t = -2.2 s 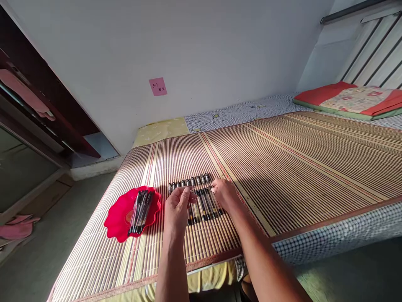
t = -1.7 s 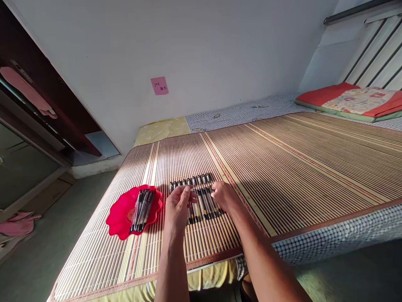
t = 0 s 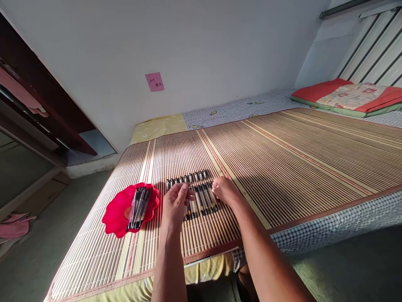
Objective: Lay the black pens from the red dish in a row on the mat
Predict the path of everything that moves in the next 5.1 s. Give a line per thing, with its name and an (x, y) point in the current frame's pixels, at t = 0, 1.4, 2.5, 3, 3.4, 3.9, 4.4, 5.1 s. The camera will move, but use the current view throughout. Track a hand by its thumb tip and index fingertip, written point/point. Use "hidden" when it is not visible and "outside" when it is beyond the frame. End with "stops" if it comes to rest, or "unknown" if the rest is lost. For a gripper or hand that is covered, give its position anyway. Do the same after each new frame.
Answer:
black pen: hidden hidden hidden hidden (166, 190) (202, 190) (191, 196) (184, 195)
pen cap: hidden hidden hidden hidden (166, 175) (205, 176) (240, 160) (209, 173)
left hand: (189, 181)/(190, 186) (194, 185)/(193, 195) (138, 206)/(138, 206) (139, 202)/(139, 207) (166, 188)/(166, 193) (206, 186)/(203, 194) (193, 183)/(194, 188) (185, 180)/(186, 185)
right hand: (216, 190)/(215, 194) (218, 171)/(218, 178) (211, 169)/(214, 177) (210, 169)/(213, 177) (208, 166)/(207, 174) (202, 174)/(201, 179) (241, 153)/(237, 158) (207, 172)/(212, 173)

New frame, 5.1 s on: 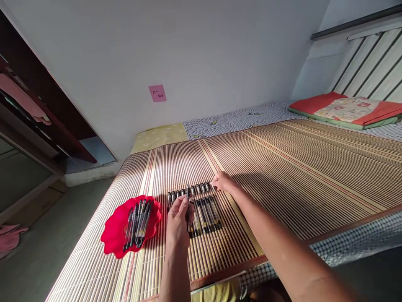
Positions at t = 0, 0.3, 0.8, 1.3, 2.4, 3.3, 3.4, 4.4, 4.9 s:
black pen: (188, 211) (188, 212) (187, 211) (189, 212) (198, 204) (205, 204) (206, 204) (199, 207) (200, 205)
left hand: (189, 196)/(189, 200) (190, 196)/(190, 200) (189, 196)/(190, 199) (190, 195)/(191, 200) (207, 199)/(201, 203) (213, 201)/(205, 210) (213, 201)/(205, 211) (216, 205)/(212, 206) (214, 205)/(213, 210)
right hand: (210, 184)/(215, 186) (220, 191)/(214, 182) (217, 194)/(210, 182) (215, 193)/(209, 180) (198, 186)/(200, 190) (207, 189)/(204, 191) (207, 190)/(204, 191) (221, 175)/(219, 175) (220, 182)/(215, 184)

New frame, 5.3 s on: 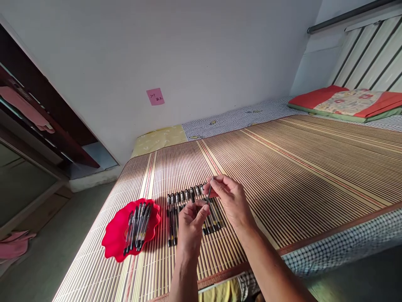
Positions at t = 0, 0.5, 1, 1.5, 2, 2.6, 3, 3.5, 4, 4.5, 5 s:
black pen: (193, 206) (215, 217) (222, 210) (224, 212) stops
left hand: (209, 203)/(207, 208) (203, 199)/(210, 207) (188, 199)/(193, 199) (218, 216)/(223, 209) (222, 224)/(229, 220) (219, 223)/(228, 221) (207, 212)/(213, 207) (210, 214)/(216, 210) (210, 216)/(214, 208) (207, 214)/(210, 206) (227, 230)/(234, 225)
right hand: (211, 178)/(209, 182) (208, 189)/(211, 191) (215, 192)/(216, 195) (220, 199)/(220, 200) (224, 204)/(219, 203) (223, 203)/(218, 203) (223, 205)/(220, 204) (227, 206)/(225, 209) (225, 202)/(220, 199) (226, 204)/(219, 197) (227, 202)/(214, 194)

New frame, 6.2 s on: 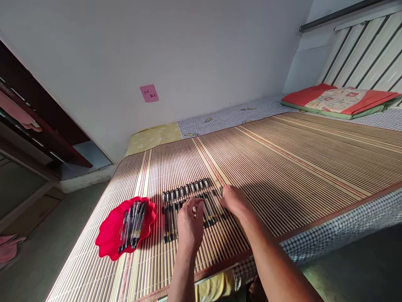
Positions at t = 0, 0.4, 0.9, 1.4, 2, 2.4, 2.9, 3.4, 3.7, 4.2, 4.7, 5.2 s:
left hand: (202, 201)/(205, 203) (198, 199)/(201, 201) (183, 195)/(183, 192) (184, 196)/(183, 195) (223, 221)/(230, 213) (219, 223)/(224, 212) (218, 221)/(222, 215) (216, 219)/(221, 218) (216, 220)/(224, 216) (214, 219)/(224, 216) (214, 219)/(223, 215) (211, 221)/(223, 213)
right hand: (226, 199)/(223, 199) (225, 197)/(225, 197) (200, 204)/(202, 202) (189, 210)/(192, 207) (225, 199)/(224, 202) (219, 202)/(219, 204) (219, 201)/(218, 204) (217, 201)/(217, 204) (219, 201)/(217, 204) stops

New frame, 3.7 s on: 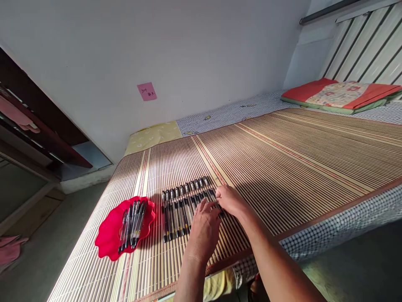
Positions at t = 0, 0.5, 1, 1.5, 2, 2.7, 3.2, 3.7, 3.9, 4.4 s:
left hand: (216, 219)/(224, 215) (214, 218)/(224, 214) (214, 218)/(223, 213) (211, 220)/(223, 211) (211, 220)/(223, 213) (188, 208)/(195, 203) (217, 277)/(213, 280) (245, 271)/(237, 283) (147, 224)/(150, 229) (128, 224)/(122, 231)
right hand: (219, 199)/(217, 202) (219, 200)/(217, 202) (219, 199)/(217, 203) (219, 201)/(217, 203) (219, 202)/(216, 203) (222, 199)/(221, 205) (221, 189)/(217, 193) (249, 163)/(244, 183) (214, 189)/(216, 198) (216, 175)/(218, 183)

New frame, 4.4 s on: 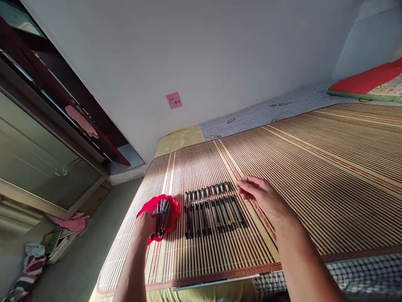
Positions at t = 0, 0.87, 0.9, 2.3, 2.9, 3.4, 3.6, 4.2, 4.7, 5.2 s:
black pen: (155, 218) (219, 207) (219, 207) (195, 208) (197, 208) (200, 208) (200, 208) (200, 208) (209, 208) (210, 207)
pen cap: hidden (223, 192) (223, 192) (235, 183) (233, 184) (233, 184) (232, 184) hidden hidden hidden
left hand: (157, 216)/(153, 221) (223, 202)/(222, 211) (224, 202)/(223, 211) (197, 199)/(198, 201) (199, 200)/(200, 201) (202, 199)/(201, 202) (204, 200)/(203, 202) (209, 202)/(206, 200) (212, 202)/(217, 206) (216, 203)/(214, 208)
right hand: (236, 182)/(239, 190) (220, 191)/(223, 195) (220, 190)/(224, 194) (239, 191)/(232, 181) (238, 193)/(228, 183) (235, 193)/(228, 182) (235, 192)/(228, 178) (204, 189)/(208, 193) (209, 190)/(211, 194) (210, 190)/(212, 194)

